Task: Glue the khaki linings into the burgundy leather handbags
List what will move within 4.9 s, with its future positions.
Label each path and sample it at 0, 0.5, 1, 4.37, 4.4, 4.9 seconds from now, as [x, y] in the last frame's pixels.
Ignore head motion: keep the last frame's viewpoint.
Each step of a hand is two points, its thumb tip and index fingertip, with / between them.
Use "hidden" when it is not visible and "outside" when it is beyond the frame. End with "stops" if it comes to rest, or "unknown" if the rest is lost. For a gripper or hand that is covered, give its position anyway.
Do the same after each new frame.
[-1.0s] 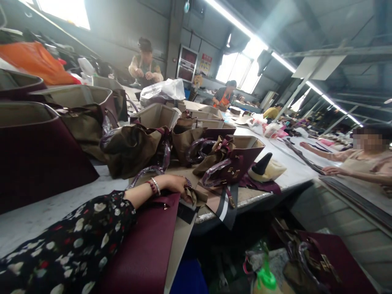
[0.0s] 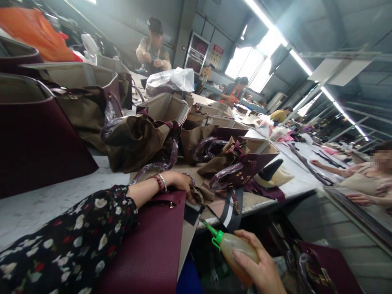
glue bottle with green nozzle: [236, 253] [230, 237] [233, 233] [231, 249] [231, 248] [227, 254]
right hand: [236, 247]/[235, 236] [233, 234]/[234, 226] [229, 231]/[234, 228] [228, 249]/[233, 242] [228, 248]/[233, 242] [224, 263]/[227, 250]

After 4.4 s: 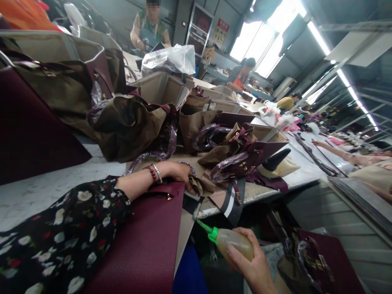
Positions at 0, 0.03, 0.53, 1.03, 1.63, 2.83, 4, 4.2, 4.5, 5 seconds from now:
burgundy handbag with khaki lining: [156, 235] [156, 235] [155, 235] [155, 235] [152, 236] [151, 238] [149, 237] stops
glue bottle with green nozzle: [233, 246] [233, 244] [228, 252] [231, 232] [226, 251] [231, 239] [225, 245] [222, 254] [219, 267] [221, 267]
right hand: [229, 241]/[234, 233] [229, 240]/[235, 232] [225, 254]/[228, 240] [228, 233]/[232, 223] [222, 254]/[224, 239] [227, 241]/[230, 229] [220, 248]/[224, 235] [219, 256]/[221, 241] [218, 272]/[218, 253] [218, 271]/[219, 253]

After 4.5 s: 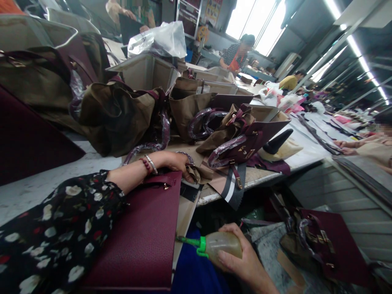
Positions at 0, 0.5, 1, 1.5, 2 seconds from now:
burgundy handbag with khaki lining: [151, 225] [150, 226] [140, 230] [120, 205] [110, 209]
glue bottle with green nozzle: [222, 247] [224, 247] [227, 263] [225, 253] [212, 242]
left hand: [193, 186]/[195, 178] [191, 184]/[192, 178] [179, 171]/[184, 172] [172, 155]/[166, 150] [158, 154]/[161, 150]
right hand: [220, 253]/[221, 235] [221, 252]/[221, 235] [225, 270]/[223, 246] [222, 257]/[223, 233] [204, 245]/[212, 227]

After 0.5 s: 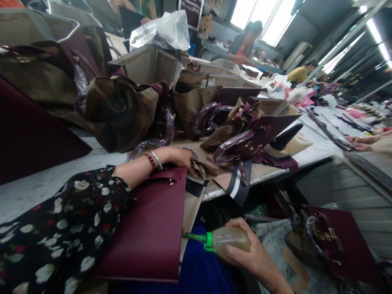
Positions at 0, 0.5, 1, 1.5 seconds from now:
burgundy handbag with khaki lining: [156, 220] [147, 224] [128, 200] [118, 203]
glue bottle with green nozzle: [229, 243] [233, 258] [232, 248] [218, 237]
left hand: [196, 180]/[197, 174] [183, 167]/[189, 168] [178, 151]/[171, 145] [163, 149]/[166, 146]
right hand: [226, 247]/[226, 230] [231, 264]/[228, 241] [228, 252]/[229, 229] [211, 240]/[218, 222]

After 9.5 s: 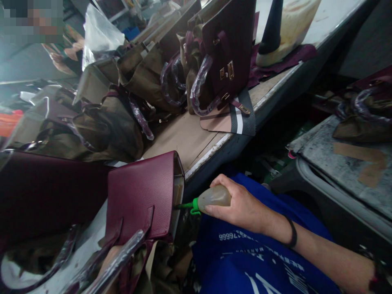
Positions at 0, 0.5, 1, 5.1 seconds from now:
glue bottle with green nozzle: [213, 199] [214, 210] [212, 226] hidden
right hand: [207, 208]/[212, 193] [208, 221]/[212, 205] [207, 240]/[209, 219] unknown

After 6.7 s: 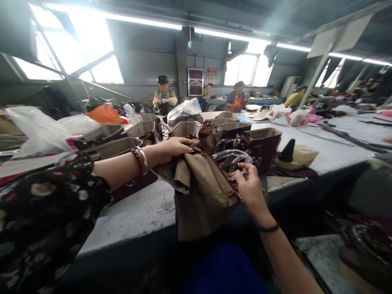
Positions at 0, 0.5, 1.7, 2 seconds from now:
burgundy handbag with khaki lining: [202, 192] [196, 193] [197, 195] [197, 201]
left hand: [194, 153]/[197, 145] [203, 154]/[199, 151] [215, 174]/[211, 174] [214, 188]/[215, 177]
right hand: [239, 171]/[241, 165] [213, 179]/[210, 176] [222, 189]/[222, 181] [228, 188]/[222, 182]

